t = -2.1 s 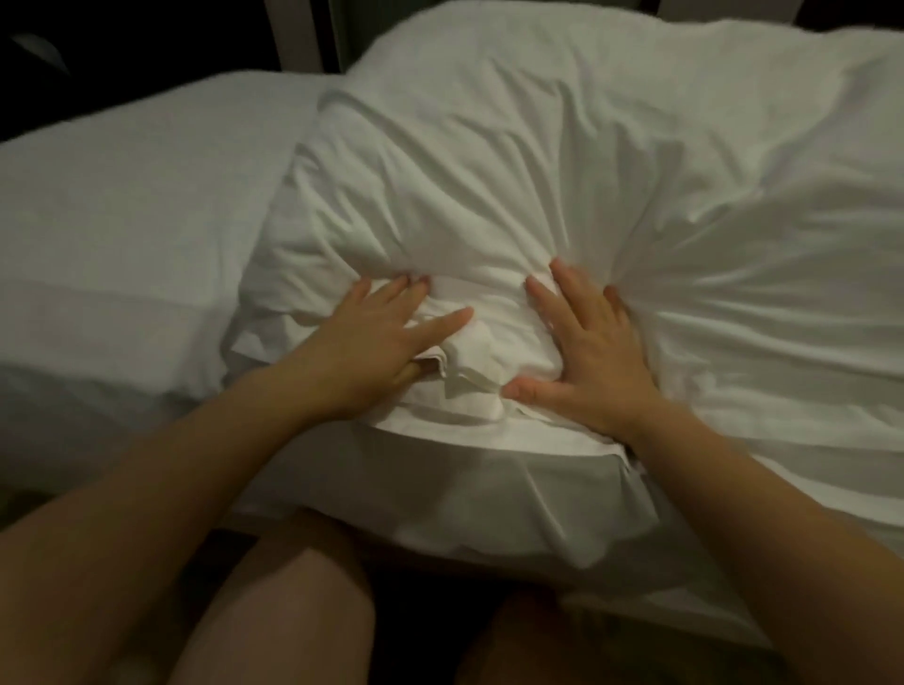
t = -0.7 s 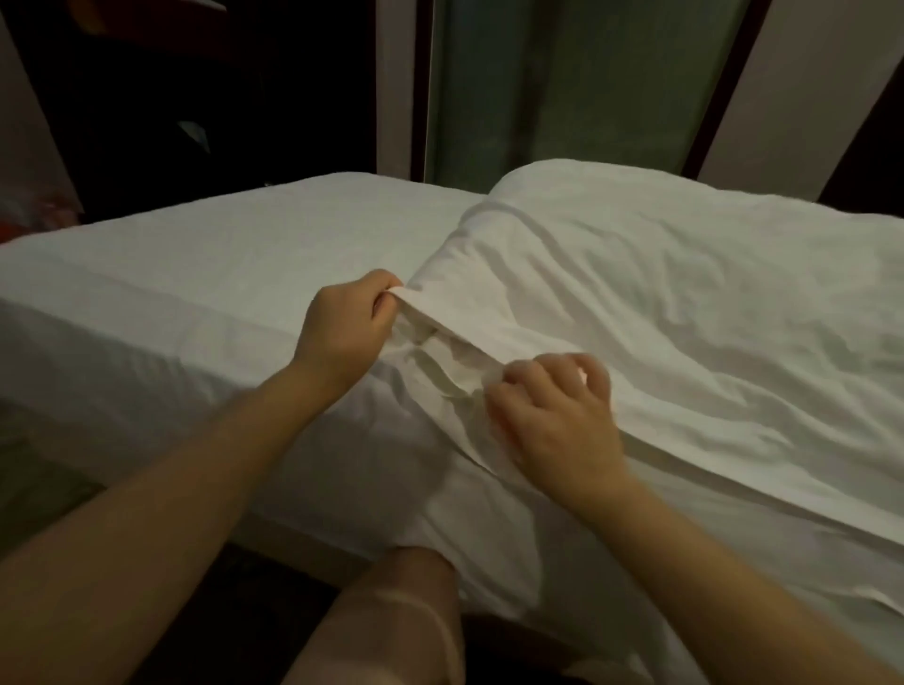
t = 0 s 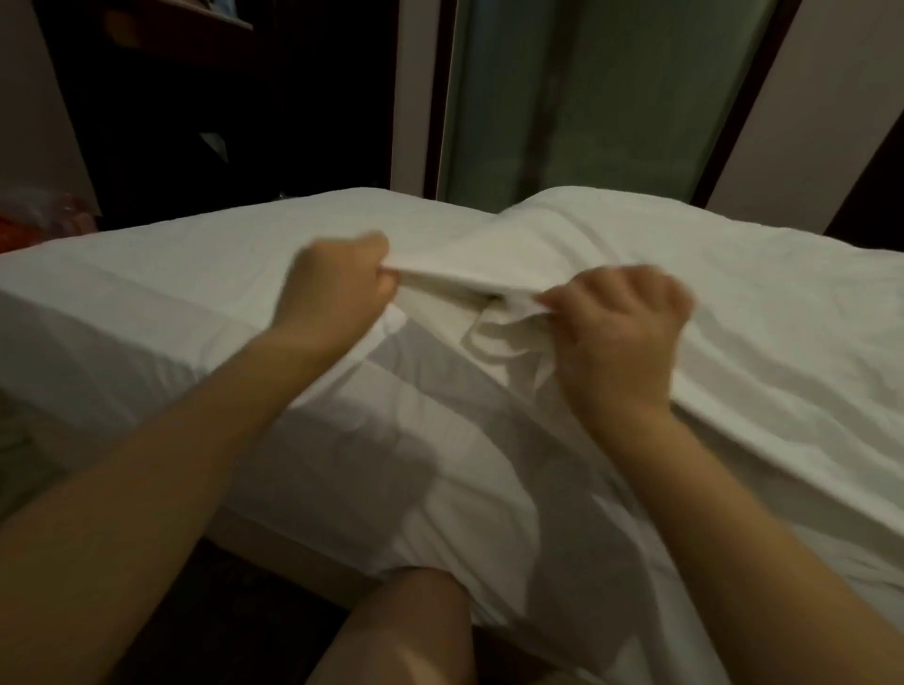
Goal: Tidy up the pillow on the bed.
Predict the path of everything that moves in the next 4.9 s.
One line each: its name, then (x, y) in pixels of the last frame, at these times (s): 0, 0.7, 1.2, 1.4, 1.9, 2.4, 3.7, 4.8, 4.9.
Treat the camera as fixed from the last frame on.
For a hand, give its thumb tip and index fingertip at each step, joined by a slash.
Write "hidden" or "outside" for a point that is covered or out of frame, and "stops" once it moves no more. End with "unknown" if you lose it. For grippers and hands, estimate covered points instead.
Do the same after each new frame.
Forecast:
white duvet: (720, 346) (727, 361) (685, 362) (698, 372) (682, 364) (756, 392) (756, 376) (862, 404) (882, 410)
left hand: (378, 256)/(375, 272) (481, 349)/(474, 384) (351, 359)/(333, 374) (413, 364)/(385, 356) (358, 345)/(339, 345) (580, 514)/(595, 506) (644, 560)/(657, 569) (772, 596)/(816, 608) (771, 601)/(823, 611)
right hand: (550, 300)/(543, 301) (511, 307)/(505, 306) (536, 396)/(526, 372) (526, 398)/(512, 385) (537, 420)/(534, 411) (678, 477)/(670, 462) (833, 436)/(810, 423) outside outside

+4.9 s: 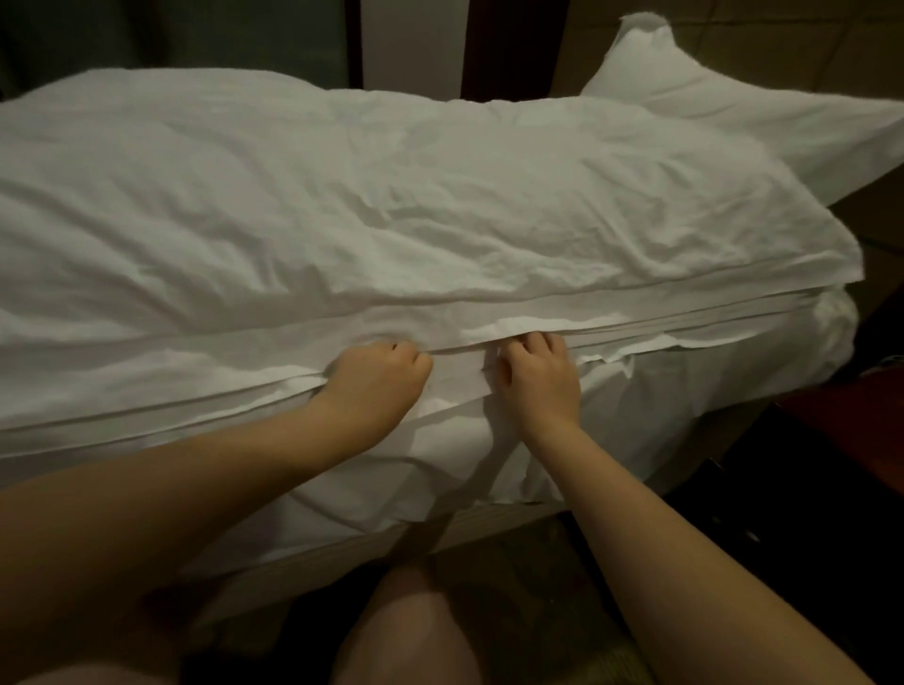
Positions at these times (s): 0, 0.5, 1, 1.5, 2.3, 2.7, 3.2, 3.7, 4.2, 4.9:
white duvet: (388, 219) (380, 221) (373, 221) (377, 220) (380, 236) (346, 245) (312, 270) (430, 213) stops
left hand: (362, 405)/(387, 392) (426, 382)/(393, 393) (293, 372)/(337, 343) (218, 353)/(229, 343) (40, 419)/(39, 389) outside outside outside outside outside
right hand: (506, 361)/(507, 364) (541, 337)/(524, 334) (450, 362)/(447, 322) (426, 328)/(428, 302) (277, 413)/(253, 365) (3, 379)/outside outside outside outside outside

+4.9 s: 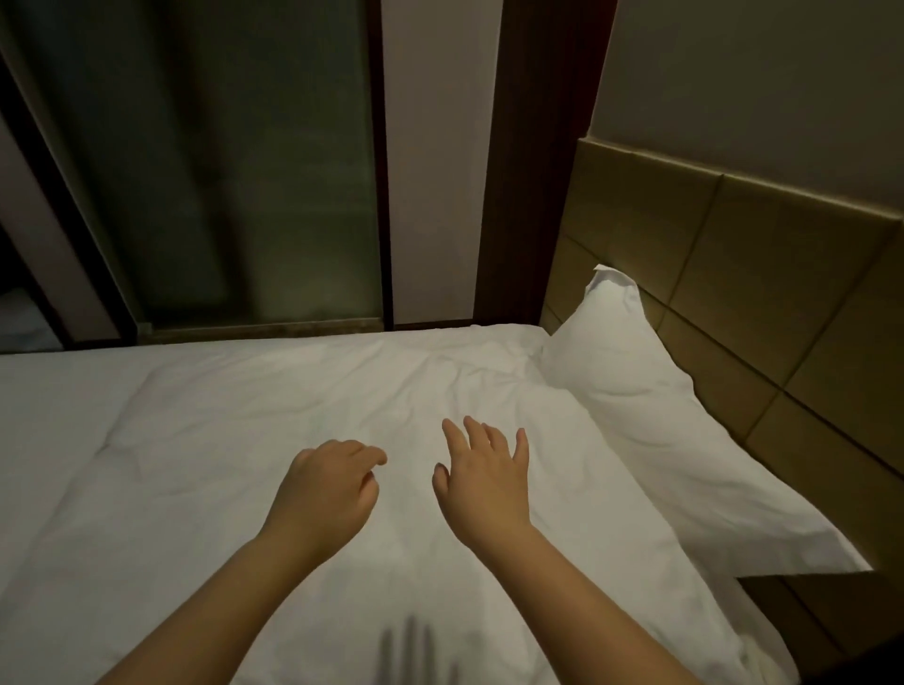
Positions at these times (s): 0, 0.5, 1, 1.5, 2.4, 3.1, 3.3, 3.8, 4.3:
white duvet: (381, 516) (381, 516) (375, 461) (370, 469) (350, 490) (390, 417) (368, 488) stops
left hand: (365, 474)/(379, 467) (488, 391)/(500, 381) (526, 381)/(529, 368) (493, 422)/(495, 401) (415, 381)/(421, 381) (452, 302)/(435, 284) (451, 312)/(435, 293) (432, 334)/(419, 312) (300, 363)/(283, 333)
right hand: (439, 454)/(446, 410) (570, 415)/(580, 395) (549, 397)/(559, 403) (504, 427)/(490, 426) (456, 364)/(448, 388) (495, 248)/(479, 226) (527, 265)/(525, 242) (468, 327)/(459, 309) (362, 340)/(355, 320)

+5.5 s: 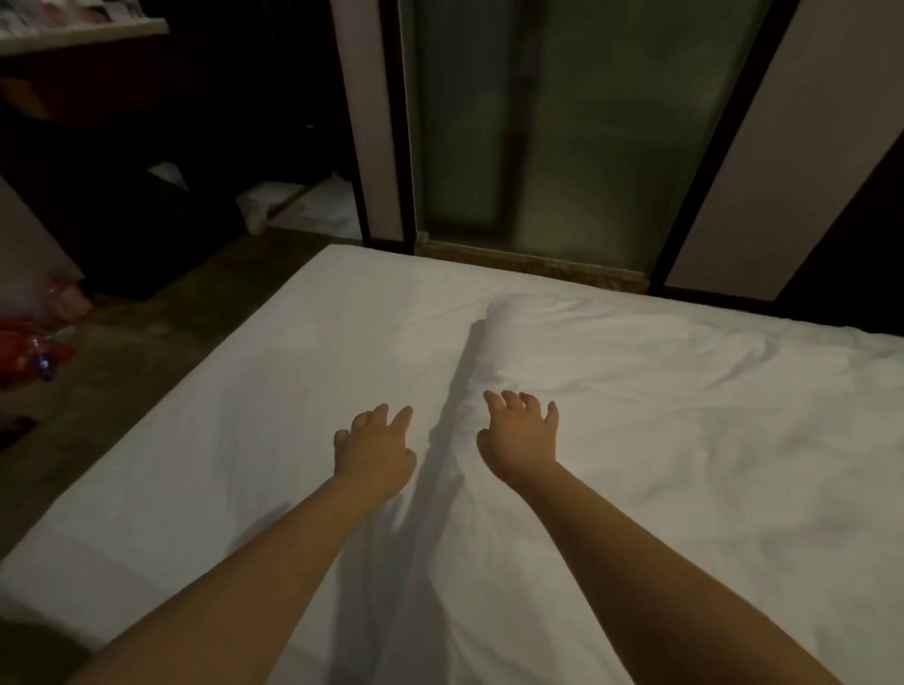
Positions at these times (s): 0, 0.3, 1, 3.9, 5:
white duvet: (678, 494) (678, 494) (678, 494) (678, 494) (681, 575)
left hand: (408, 441)/(406, 397) (352, 424)/(366, 382) (488, 345)/(479, 318) (490, 268)/(483, 255) (480, 449)/(469, 447)
right hand: (486, 423)/(487, 384) (425, 437)/(441, 402) (520, 348)/(526, 325) (504, 340)/(519, 346) (434, 561)/(462, 533)

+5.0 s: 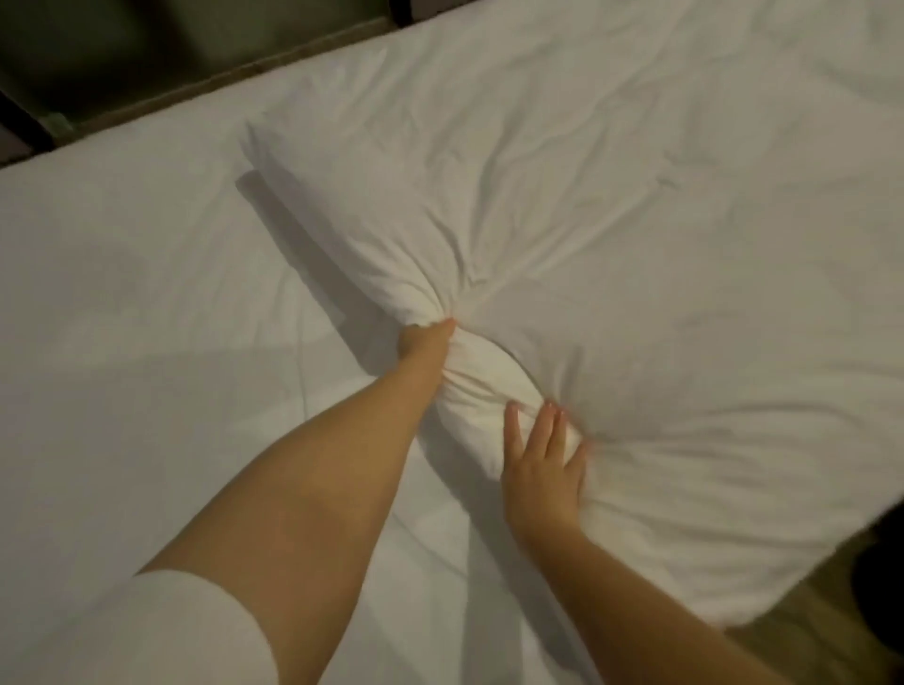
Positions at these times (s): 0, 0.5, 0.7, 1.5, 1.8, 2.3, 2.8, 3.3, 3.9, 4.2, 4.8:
white duvet: (636, 282) (525, 328) (417, 357) (458, 280) (458, 280) (458, 280) (458, 280) (458, 280) (641, 92) (630, 114) (620, 94)
left hand: (450, 322)/(426, 331) (193, 357)/(181, 356) (72, 499)/(71, 488) outside outside outside outside/(874, 11) (729, 61)/(706, 18) (634, 10)/(616, 5) (643, 4)/(630, 6) (630, 7)/(630, 15)
right hand: (517, 476)/(514, 423) (235, 522)/(226, 462) (129, 658)/(161, 557) outside outside outside outside (761, 90)/(741, 76) (673, 53)/(661, 44) (675, 29)/(653, 43) (668, 48)/(650, 48)

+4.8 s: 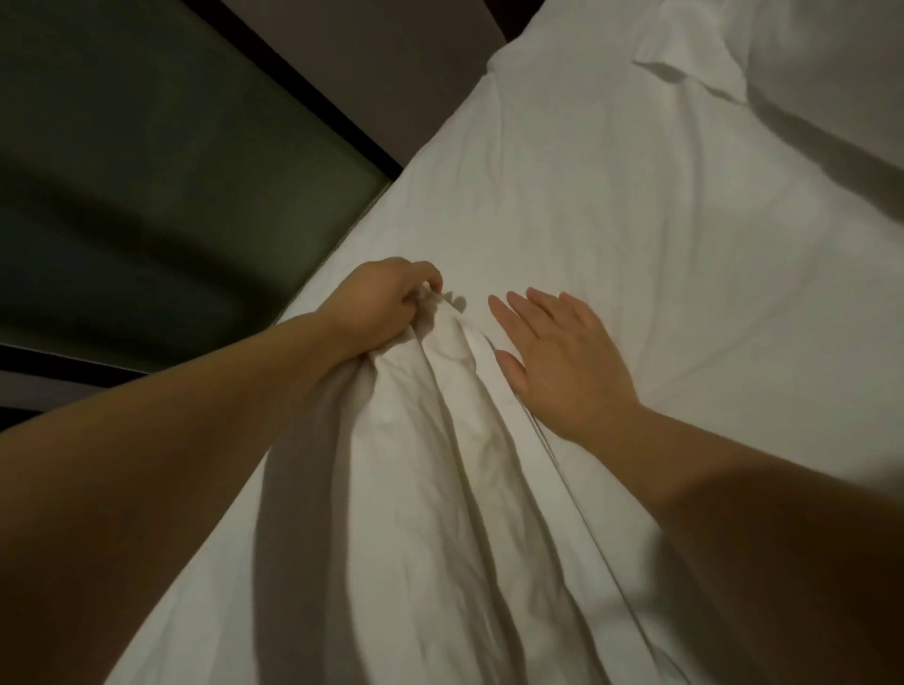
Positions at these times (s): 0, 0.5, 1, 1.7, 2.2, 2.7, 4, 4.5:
white duvet: (374, 530) (384, 532) (387, 525) (376, 536) (378, 534) (393, 531) (395, 528) (393, 535)
left hand: (407, 294)/(434, 283) (442, 315)/(479, 290) (434, 310)/(447, 305) (403, 361)/(428, 339) (407, 343)/(414, 307) (403, 345)/(406, 285) (435, 325)/(439, 319) (430, 334)/(425, 319)
right hand: (501, 346)/(504, 311) (509, 347)/(492, 320) (506, 354)/(500, 352) (490, 355)/(489, 365) (462, 360)/(476, 354) (473, 360)/(484, 374) (448, 392)/(459, 373) (443, 377)/(472, 375)

